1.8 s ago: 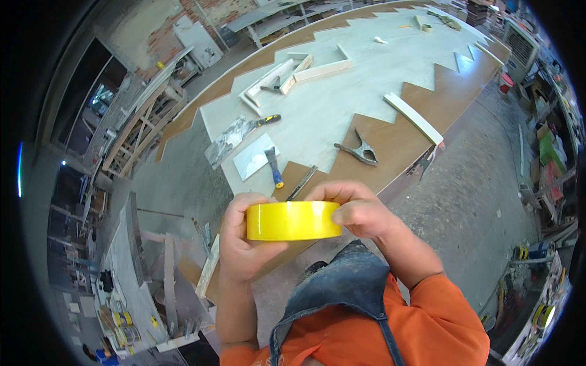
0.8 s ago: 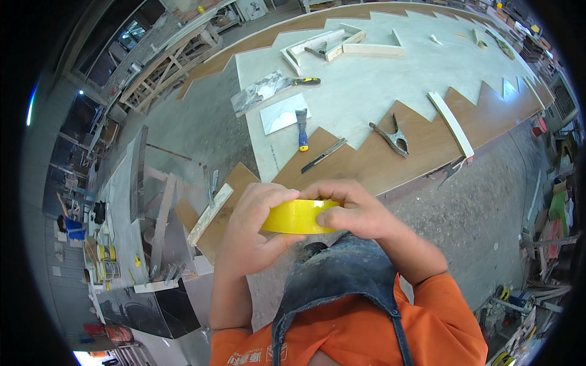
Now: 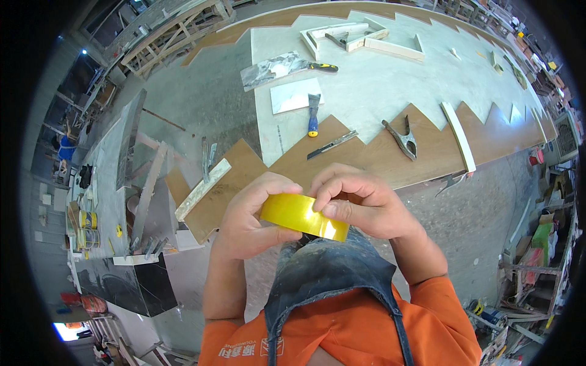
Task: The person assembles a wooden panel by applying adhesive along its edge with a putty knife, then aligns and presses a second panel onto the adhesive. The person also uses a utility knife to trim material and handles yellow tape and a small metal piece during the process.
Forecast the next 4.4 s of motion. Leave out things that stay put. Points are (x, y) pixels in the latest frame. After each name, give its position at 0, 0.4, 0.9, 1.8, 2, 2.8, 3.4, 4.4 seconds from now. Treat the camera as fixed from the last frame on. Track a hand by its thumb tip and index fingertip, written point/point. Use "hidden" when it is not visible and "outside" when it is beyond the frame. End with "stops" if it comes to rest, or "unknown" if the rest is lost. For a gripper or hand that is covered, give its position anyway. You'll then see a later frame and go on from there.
yellow tape roll: (304, 217) (296, 209) (297, 213) (343, 178) (320, 198) (303, 174) (304, 172) (266, 212)
left hand: (300, 234)/(295, 191) (296, 224)/(282, 177) (284, 217)/(276, 215) outside outside (147, 324)/(141, 317) (196, 287)/(192, 283) (209, 295)/(212, 290)
right hand: (327, 211)/(319, 207) (322, 200)/(319, 201) (309, 234)/(293, 197) (399, 238)/(354, 242) (349, 236)/(331, 224) (303, 195)/(296, 191) (298, 190)/(300, 189) (228, 236)/(211, 235)

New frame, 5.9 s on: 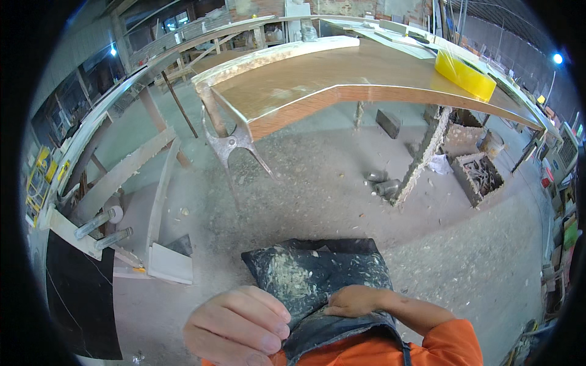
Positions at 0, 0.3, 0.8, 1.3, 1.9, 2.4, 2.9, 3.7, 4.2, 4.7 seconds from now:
strip of clear tape: hidden (268, 334) (263, 201) (262, 132) (262, 124) (265, 126) (264, 127) stops
left hand: outside/(266, 358) (271, 306)/(257, 301) (254, 181)/(241, 167) (229, 150)/(228, 140) (232, 125)/(234, 117) (247, 132)/(234, 116) (238, 134)/(203, 117) (259, 148)/(237, 127) (252, 147)/(237, 135) (263, 146)/(242, 138)
right hand: (328, 311)/(337, 308) (340, 310)/(328, 246) (270, 277)/(281, 158) (300, 155)/(310, 151) (284, 146)/(296, 142) (287, 142)/(300, 138) (292, 139)/(304, 137) (297, 131)/(311, 129) (299, 128)/(310, 124) (297, 130)/(308, 124)

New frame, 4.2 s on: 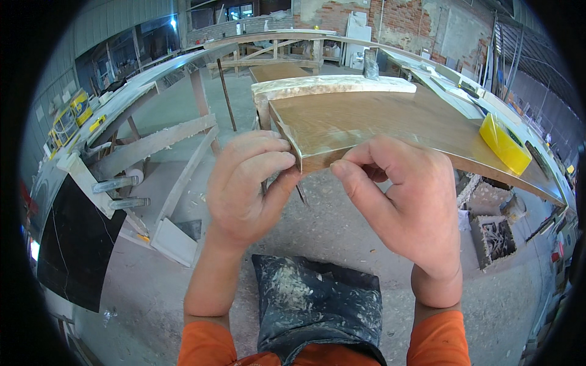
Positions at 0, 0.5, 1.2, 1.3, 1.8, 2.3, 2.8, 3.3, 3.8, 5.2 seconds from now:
strip of clear tape: (314, 157) (313, 158) (313, 159) (315, 159) (317, 158) (312, 158) (300, 159) (288, 152) hidden (293, 155)
left hand: (299, 170)/(290, 158) (309, 172)/(294, 162) (304, 175)/(291, 161) (304, 177)/(291, 161) (310, 171)/(281, 152) (334, 178)/(260, 141) (310, 182)/(274, 128) (285, 193)/(280, 182) (347, 162)/(381, 128) (310, 200)/(321, 186)
right hand: (350, 168)/(361, 167) (348, 170)/(359, 168) (350, 169)/(361, 166) (352, 169)/(361, 167) (356, 166)/(366, 165) (421, 199)/(426, 199) (369, 234)/(376, 228) (371, 215)/(375, 195) (366, 198)/(372, 186) (379, 156)/(405, 152)

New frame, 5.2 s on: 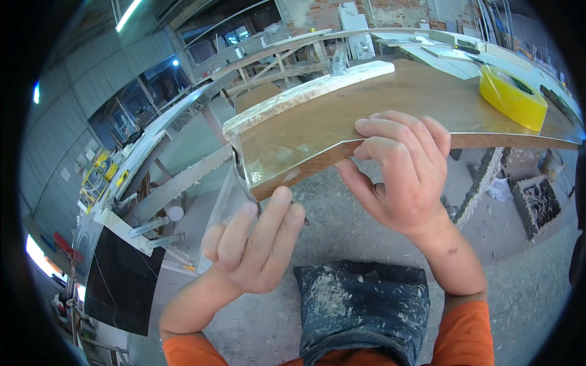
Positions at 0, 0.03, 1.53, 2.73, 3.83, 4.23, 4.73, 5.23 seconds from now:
left hand: (287, 220)/(291, 205) (286, 219)/(291, 204) (275, 196)/(284, 153) (264, 188)/(251, 148) (308, 173)/(330, 137) (312, 162)/(331, 134) (315, 169)/(328, 130) (313, 159)/(340, 114)
right hand: (352, 158)/(367, 150) (351, 158)/(367, 150) (350, 158)/(373, 162) (357, 162)/(377, 164) (360, 153)/(377, 135) (353, 150)/(368, 134) (369, 154)/(361, 156) (365, 153)/(362, 157)

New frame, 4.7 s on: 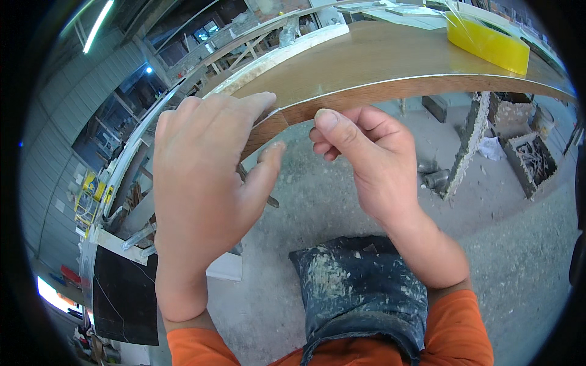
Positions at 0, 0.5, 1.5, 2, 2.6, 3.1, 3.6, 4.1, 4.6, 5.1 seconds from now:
left hand: (263, 146)/(267, 102) (256, 136)/(278, 81) (257, 141)/(269, 82) (283, 118)/(289, 79) (266, 142)/(290, 73) (259, 140)/(290, 72) (261, 139)/(286, 72) (260, 139)/(285, 72) (260, 303)/(248, 286) (334, 297)/(305, 276)
right hand: (320, 119)/(317, 124) (320, 120)/(321, 126) (319, 123)/(318, 128) (318, 120)/(319, 129) (316, 118)/(314, 127) (319, 118)/(314, 126) (317, 118)/(312, 124) (326, 129)/(322, 125) (353, 207)/(347, 198) (361, 235)/(353, 215)

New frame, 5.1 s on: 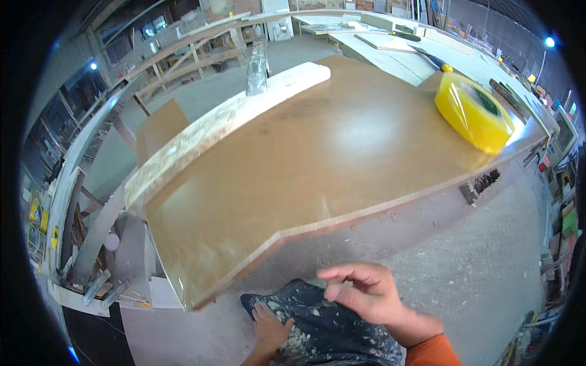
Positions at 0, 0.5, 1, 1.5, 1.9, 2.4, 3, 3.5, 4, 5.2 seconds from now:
blue-handled putty knife: (430, 59) (430, 59) (430, 59) (433, 41) (410, 40) (541, 56) hidden hidden hidden hidden
white rectangular mixing board: (385, 43) (385, 43) (385, 43) (385, 43) (387, 46) outside hidden hidden hidden (567, 135)
left hand: (292, 321)/(260, 304) (271, 358)/(259, 364) (303, 50)/(314, 88) (349, 39)/(336, 62) (352, 35)/(352, 53) outside unknown
right hand: (328, 292)/(318, 275) outside/(354, 358) (456, 85)/(461, 89) (442, 60)/(442, 74) (424, 59)/(423, 70) (552, 78)/(541, 79) unknown

